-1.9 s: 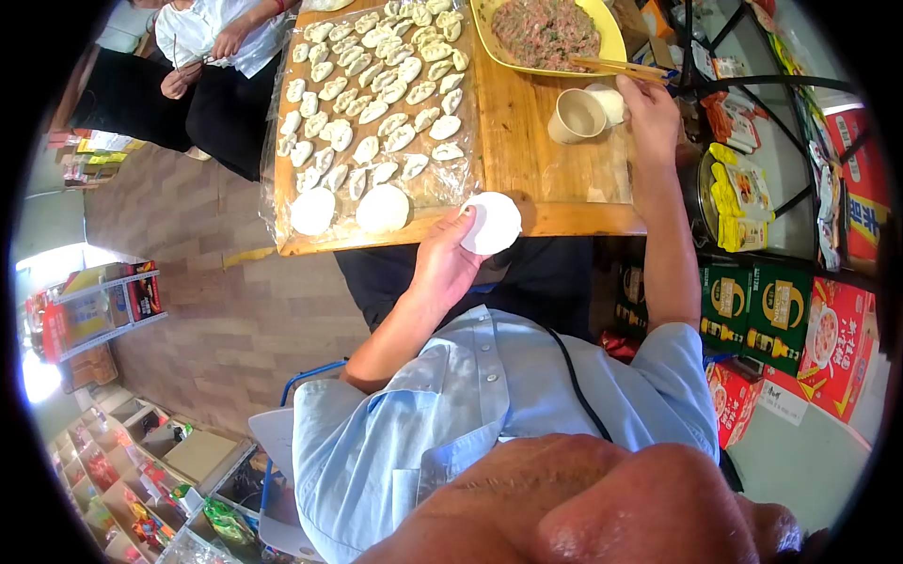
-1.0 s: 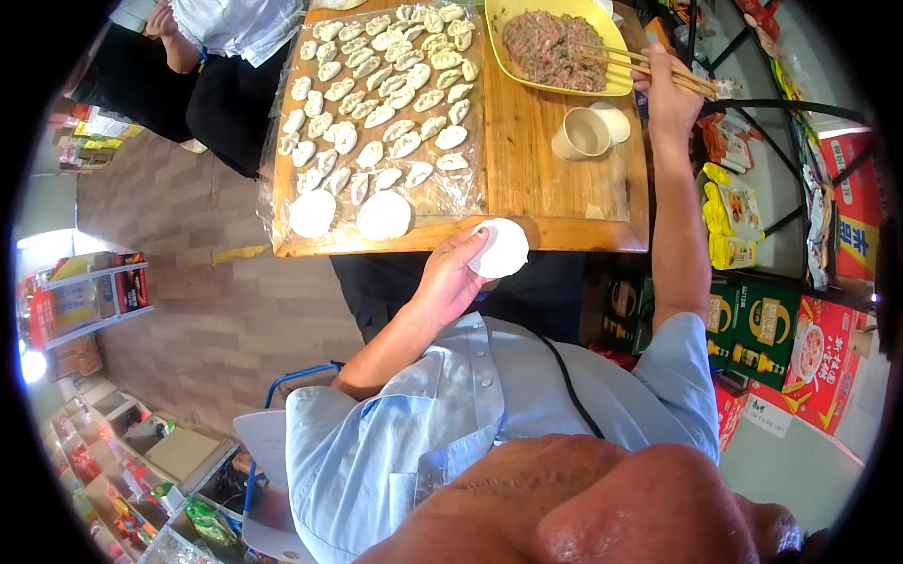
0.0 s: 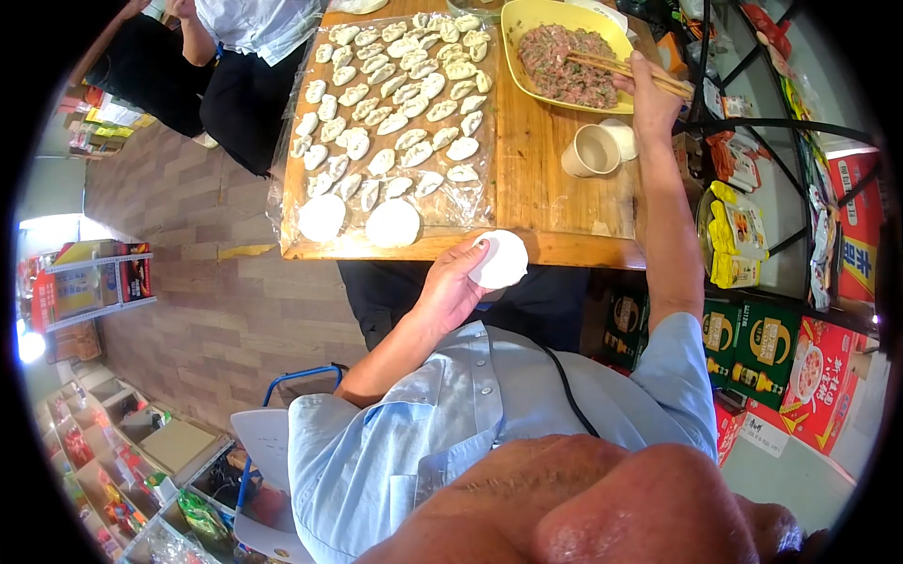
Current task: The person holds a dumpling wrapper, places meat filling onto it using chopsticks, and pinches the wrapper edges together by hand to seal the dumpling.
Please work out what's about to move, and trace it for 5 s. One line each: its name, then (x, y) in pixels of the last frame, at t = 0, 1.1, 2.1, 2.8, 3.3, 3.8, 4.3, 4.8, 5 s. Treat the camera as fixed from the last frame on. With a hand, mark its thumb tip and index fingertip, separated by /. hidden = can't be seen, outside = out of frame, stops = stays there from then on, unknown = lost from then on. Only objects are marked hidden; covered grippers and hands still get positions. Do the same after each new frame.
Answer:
round white dumpling wrapper: (498, 259) (499, 259) (498, 260) (492, 244) (483, 199) (475, 199) (476, 210) (481, 222) (478, 223)
pair of wooden chopsticks: (632, 72) (626, 62) (629, 66) (639, 59) (658, 79) (600, 155) (573, 160) (540, 170) (533, 173)
dollop of pink meat filling: hidden hidden hidden hidden (566, 56) (490, 189) (479, 212) (479, 224) (474, 226)
left hand: (482, 241)/(500, 237) (481, 242)/(499, 238) (481, 243)/(500, 240) (471, 226)/(494, 223) (444, 174)/(485, 174) (429, 172)/(477, 170) (432, 182)/(475, 184) (439, 194)/(476, 198) (438, 196)/(472, 199)
right hand: (634, 56)/(629, 59) (641, 50)/(633, 51) (638, 52)/(633, 54) (656, 50)/(641, 52) (695, 73)/(672, 73) (628, 117)/(601, 132) (562, 125)/(559, 144) (501, 152)/(513, 162) (491, 156)/(506, 169)

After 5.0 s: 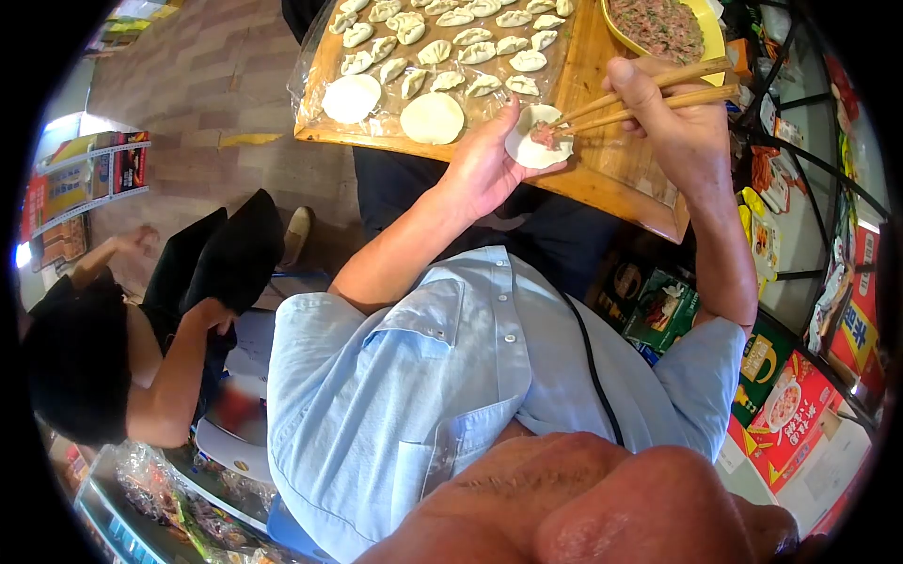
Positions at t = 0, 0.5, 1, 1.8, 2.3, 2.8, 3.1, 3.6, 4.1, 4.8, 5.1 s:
pair of wooden chopsticks: (642, 99) (622, 109) (615, 109) (604, 113) (589, 119) (602, 129) (641, 134) (650, 145) stops
left hand: (503, 96)/(538, 111) (502, 100)/(537, 115) (503, 103)/(539, 120) (503, 108)/(540, 123) (504, 109)/(540, 125) (498, 101)/(538, 110) (485, 89)/(533, 97) stops
right hand: (606, 64)/(609, 85) (596, 80)/(602, 93) (590, 89)/(596, 93) (590, 93)/(597, 100) (608, 88)/(608, 92) (658, 87)/(647, 91) (706, 104)/(673, 106) (695, 112)/(666, 116) (702, 122)/(674, 120) (699, 119)/(672, 121) (696, 120)/(667, 121)

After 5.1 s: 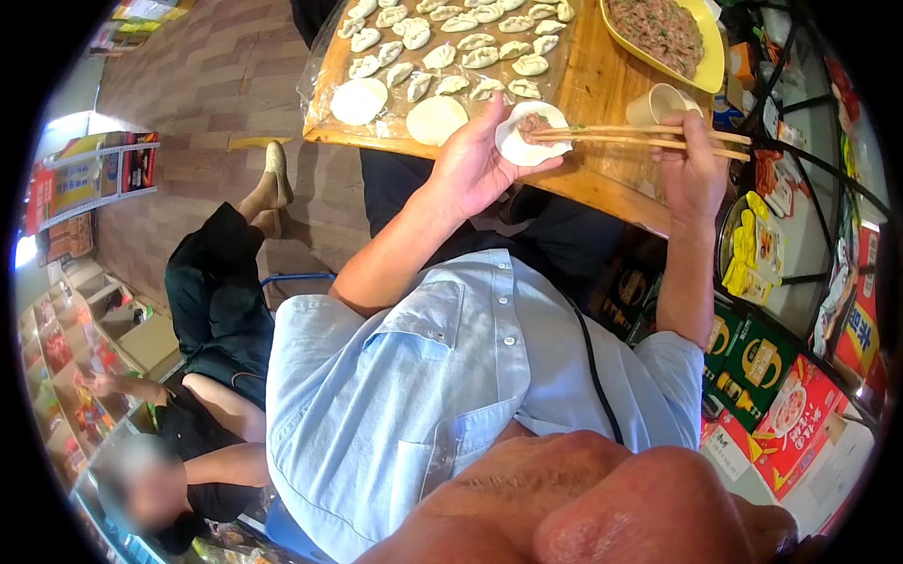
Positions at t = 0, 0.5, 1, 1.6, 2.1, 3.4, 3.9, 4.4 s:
round white dumpling wrapper: (532, 134) (533, 136) (539, 139) (553, 147) (548, 142) (575, 151) (570, 159) (558, 161)
pair of wooden chopsticks: (641, 135) (732, 103) (723, 82) (721, 89) stops
dollop of pink meat filling: (533, 128) (535, 132) (541, 135) (555, 143) (550, 138) (578, 148) (573, 158) (558, 159)
left hand: (488, 90)/(538, 103) (489, 95)/(532, 105) (497, 97)/(541, 110) (512, 103)/(552, 117) (504, 98)/(551, 111) (538, 111)/(575, 122) (538, 120)/(578, 128) (528, 128)/(564, 126)
right hand: (694, 118)/(665, 119) (770, 110)/(749, 101) (744, 82)/(732, 78) (741, 98)/(735, 92) (715, 114)/(711, 112) (579, 191)/(572, 174) (581, 190)/(579, 178) (567, 195)/(581, 172)

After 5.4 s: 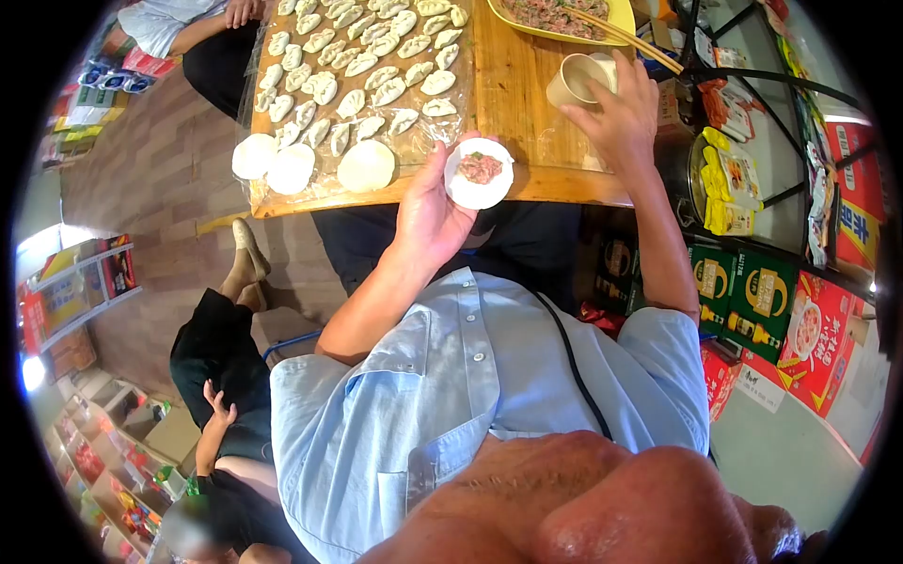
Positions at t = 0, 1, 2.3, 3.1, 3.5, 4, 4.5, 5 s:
round white dumpling wrapper: (478, 173) (474, 164) (469, 164) (462, 154) (465, 155) (471, 159) (473, 161) (478, 166)
dollop of pink meat filling: (480, 168) (476, 158) (472, 159) (463, 146) (466, 148) (472, 153) (475, 153) (480, 160)
left hand: (434, 144)/(476, 138) (423, 133)/(471, 124) (400, 134)/(471, 121) (377, 132)/(458, 113) (381, 133)/(456, 115) (388, 133)/(465, 119) (393, 130)/(469, 118) (400, 134)/(477, 124)
right hand: (570, 106)/(592, 83) (570, 114)/(591, 83) (449, 218)/(452, 169) (486, 225)/(486, 184) (581, 106)/(607, 76) (564, 107)/(587, 79) (570, 99)/(593, 72) (502, 195)/(499, 130)

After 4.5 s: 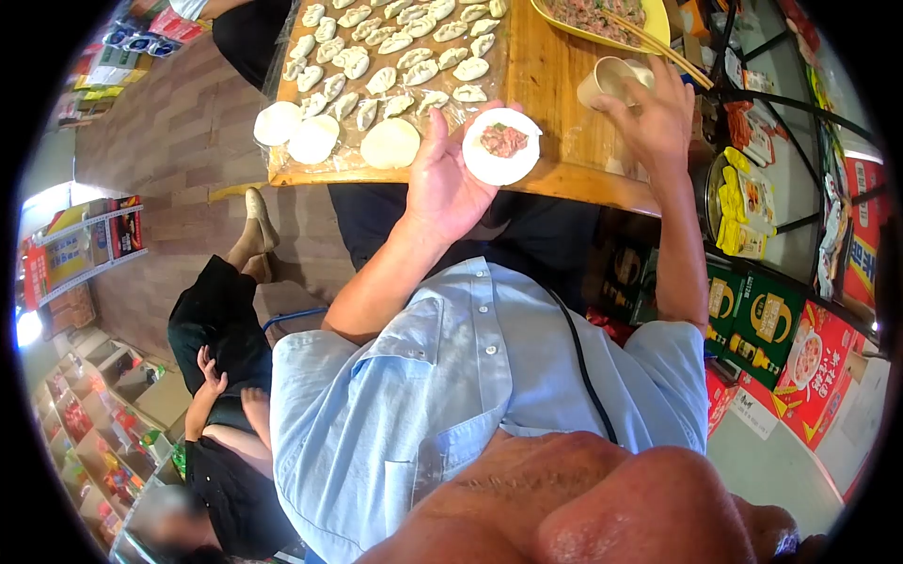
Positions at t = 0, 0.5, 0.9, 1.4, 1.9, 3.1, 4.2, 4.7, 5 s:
right hand: (601, 99)/(625, 76) (527, 183)/(530, 119) (528, 178)/(528, 124) (536, 184)/(539, 129) (532, 190)/(540, 133) (510, 221)/(511, 175) (607, 107)/(625, 88) (552, 181)/(570, 139) (526, 184)/(540, 142)

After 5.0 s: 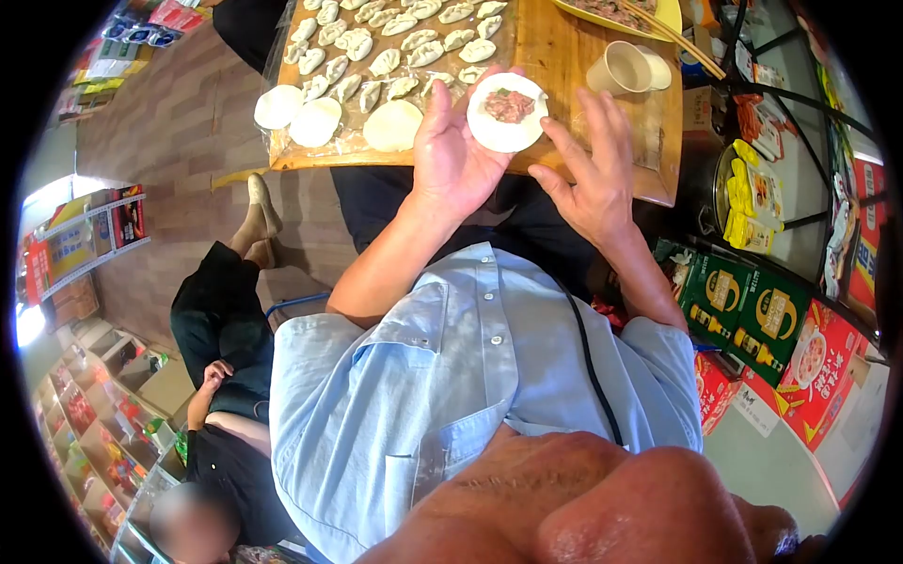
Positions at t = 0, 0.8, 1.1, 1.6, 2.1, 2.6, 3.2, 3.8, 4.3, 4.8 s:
round white dumpling wrapper: (506, 113) (507, 115) (513, 119) (508, 116) (515, 129) (517, 131) (517, 133) stops
dollop of pink meat filling: (509, 106) (508, 107) (514, 114) (510, 109) (518, 123) (519, 126) (517, 136) hidden hidden hidden
left hand: (427, 80)/(499, 70) (430, 82)/(503, 72) (436, 85)/(509, 78) (425, 83)/(502, 73) (445, 90)/(514, 86) (460, 95)/(522, 92) (476, 111)/(518, 107) (486, 125)/(520, 115) (516, 145)/(522, 111) (516, 138)/(524, 114)
right hand: (534, 168)/(549, 124) (509, 199)/(513, 156) (499, 200)/(502, 154) (524, 189)/(534, 142) (550, 155)/(545, 134) (536, 165)/(528, 152) (533, 153)/(537, 140) (537, 142)/(546, 131) (541, 135)/(550, 125) (543, 134)/(550, 123)

